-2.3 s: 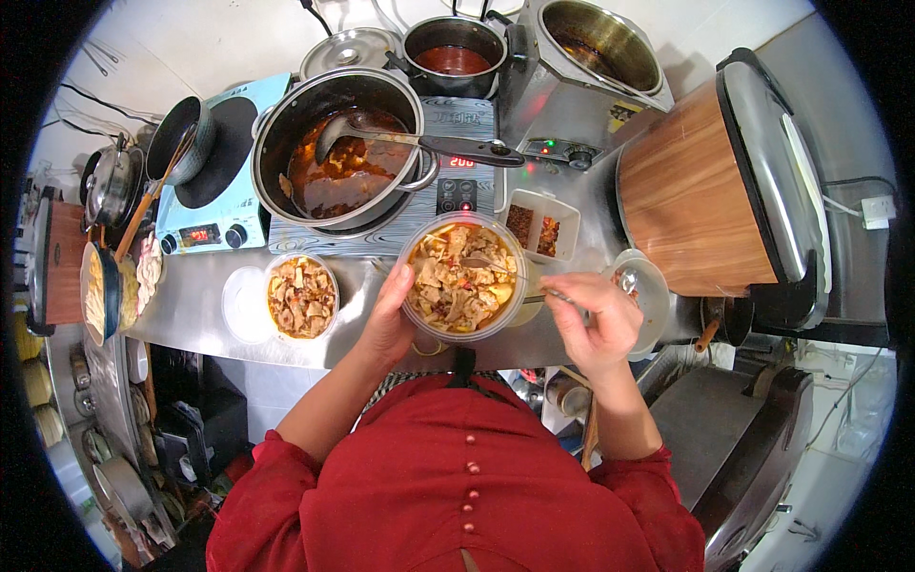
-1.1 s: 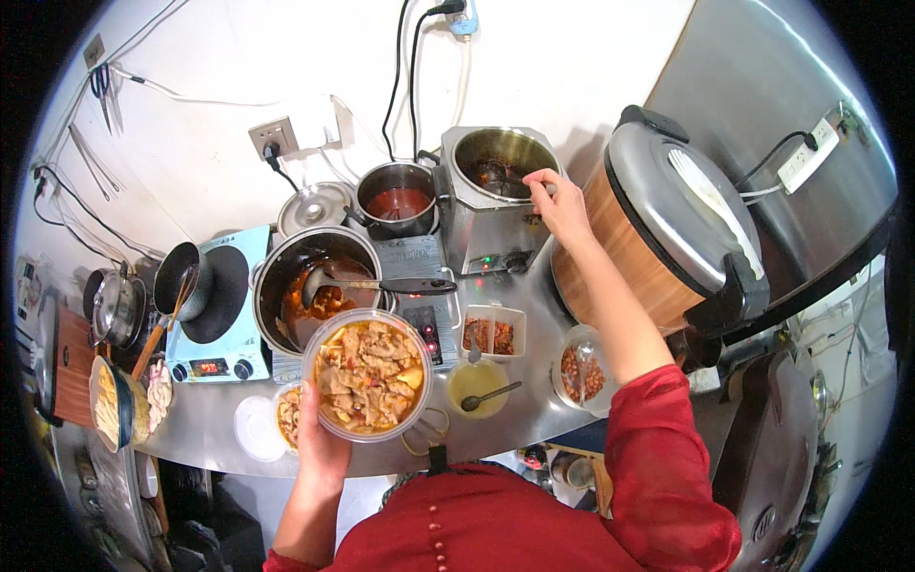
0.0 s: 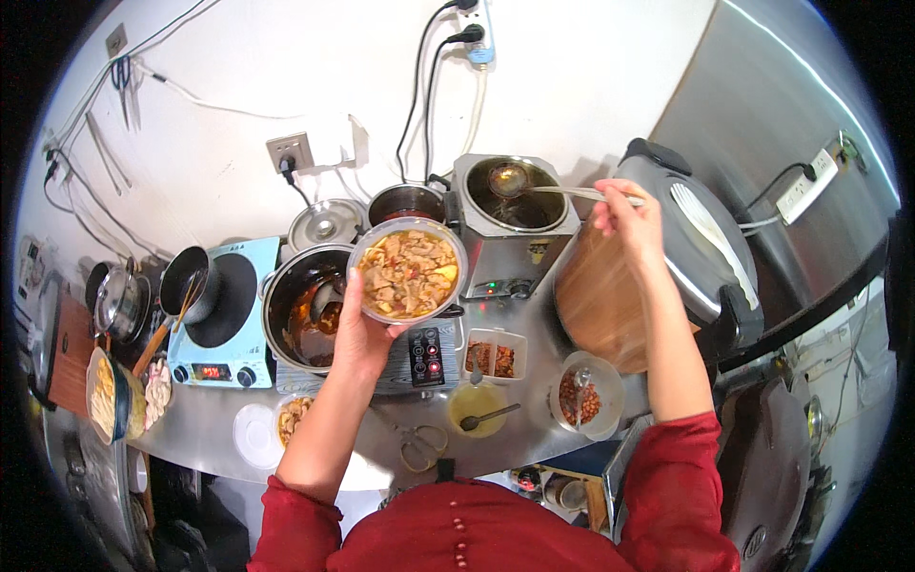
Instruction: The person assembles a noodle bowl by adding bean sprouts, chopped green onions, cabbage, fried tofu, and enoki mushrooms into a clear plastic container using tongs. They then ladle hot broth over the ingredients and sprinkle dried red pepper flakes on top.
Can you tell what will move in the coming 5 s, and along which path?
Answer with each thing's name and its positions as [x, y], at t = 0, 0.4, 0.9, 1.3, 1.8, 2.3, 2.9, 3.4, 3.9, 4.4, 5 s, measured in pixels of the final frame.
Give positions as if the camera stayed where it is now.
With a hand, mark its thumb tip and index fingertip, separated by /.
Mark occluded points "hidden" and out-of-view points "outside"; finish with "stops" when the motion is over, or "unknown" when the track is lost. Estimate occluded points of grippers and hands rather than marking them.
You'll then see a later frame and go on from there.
large clear plastic bowl of meat and broth: [407, 270] [411, 272] [412, 275] [428, 269] [428, 266] [346, 310] [237, 399] [197, 418] [179, 446] [177, 453] [183, 447]
long steel ladle: [558, 189] [517, 231] [500, 255] [516, 252] [532, 237] [543, 222] [551, 200] [474, 258] [353, 417] [344, 421] [360, 419]
left hand: [349, 268]/[385, 259] [351, 266]/[388, 259] [352, 267]/[389, 259] [370, 260]/[403, 256] [368, 259]/[408, 255] [272, 318]/[319, 293] [190, 427]/[219, 395] [159, 453]/[179, 418] [150, 477]/[166, 447] [149, 484]/[165, 455] [153, 478]/[169, 449]
right hand: [606, 188]/[595, 187] [616, 222]/[598, 225] [590, 263]/[572, 265] [603, 267]/[586, 267] [636, 231]/[617, 232] [566, 219]/[560, 217] [581, 194]/[576, 194] [592, 234]/[573, 233] [404, 424]/[398, 420] [382, 436]/[378, 433] [405, 420]/[402, 419]

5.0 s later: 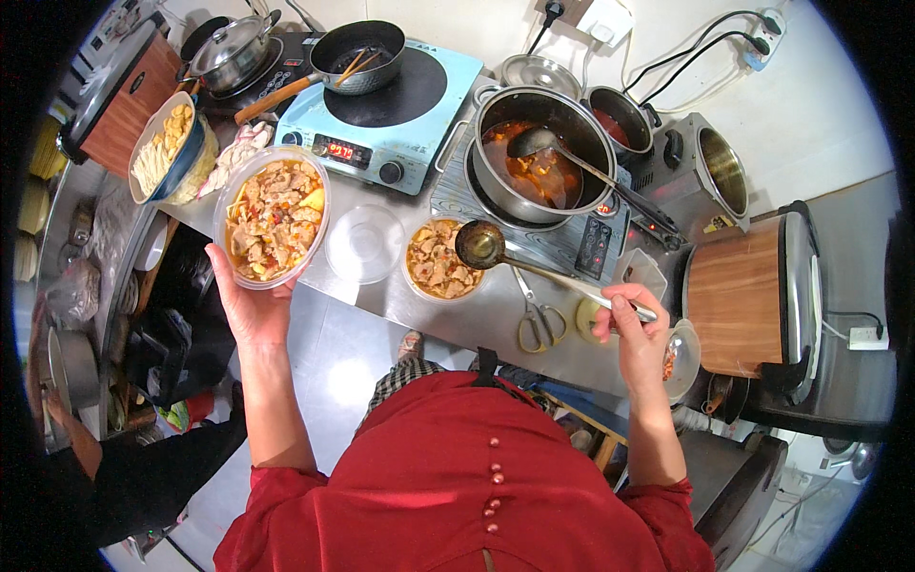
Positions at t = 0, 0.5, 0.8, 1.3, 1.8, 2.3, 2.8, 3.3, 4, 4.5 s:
large clear plastic bowl of meat and broth: [273, 219] [260, 235] [265, 228] [302, 232] [305, 268] [302, 290] [275, 309] [286, 301] [304, 284] [316, 284]
long steel ladle: [546, 273] [550, 279] [697, 241] [743, 196] [721, 191] [697, 186] [697, 186] [697, 186] [727, 184] [723, 191]
left hand: [205, 249]/[246, 217] [199, 264]/[232, 231] [207, 261]/[238, 228] [247, 266]/[274, 232] [258, 312]/[275, 269] [258, 339]/[273, 293] [235, 358]/[249, 311] [242, 349]/[258, 302] [257, 330]/[274, 286] [264, 333]/[284, 283]
right hand: [617, 296]/[603, 293] [644, 292]/[627, 288] [797, 295]/[782, 283] [766, 217]/[762, 212] [743, 207]/[740, 202] [680, 234]/[669, 240] [660, 235]/[651, 240] [680, 236]/[689, 244] [748, 204]/[750, 194] [753, 200]/[748, 200]

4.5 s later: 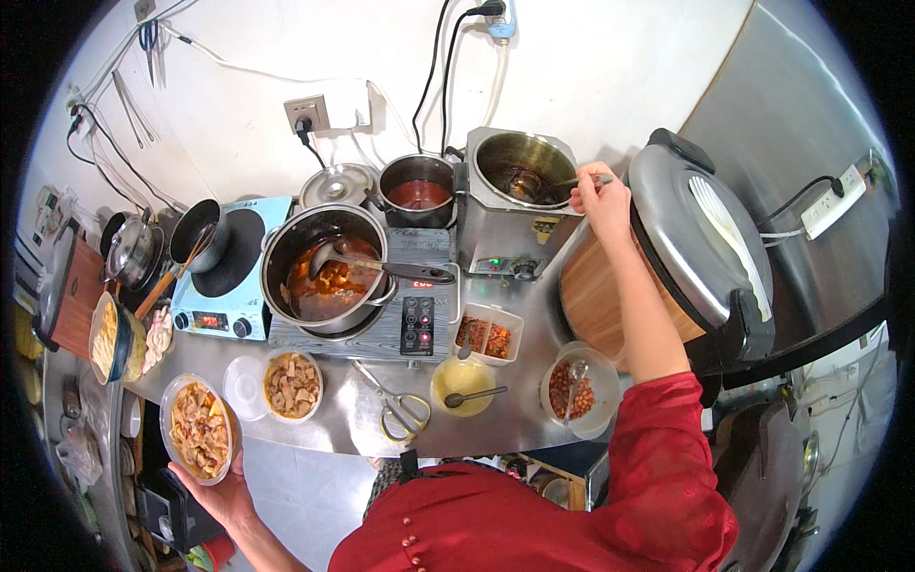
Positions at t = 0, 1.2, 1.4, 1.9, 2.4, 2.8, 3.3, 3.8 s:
large clear plastic bowl of meat and broth: [199, 429] [183, 425] [181, 428] [178, 443] [177, 455] [178, 449] [186, 434] [196, 447]
long steel ladle: [558, 183] [569, 190] [516, 211] [366, 348] [348, 358] [371, 342] [591, 157] [556, 180]
left hand: [170, 464]/[183, 432] [154, 460]/[168, 428] [151, 462]/[166, 429] [153, 477]/[165, 446] [154, 488]/[165, 458] [154, 481]/[166, 451] [162, 465]/[173, 437] [171, 477]/[184, 446]
right hand: [580, 173]/[576, 175] [623, 175]/[615, 178] [592, 193]/[579, 196] [385, 339]/[386, 339] [354, 361]/[354, 355] [394, 322]/[393, 324] [668, 160]/[655, 160] [582, 194]/[567, 177]

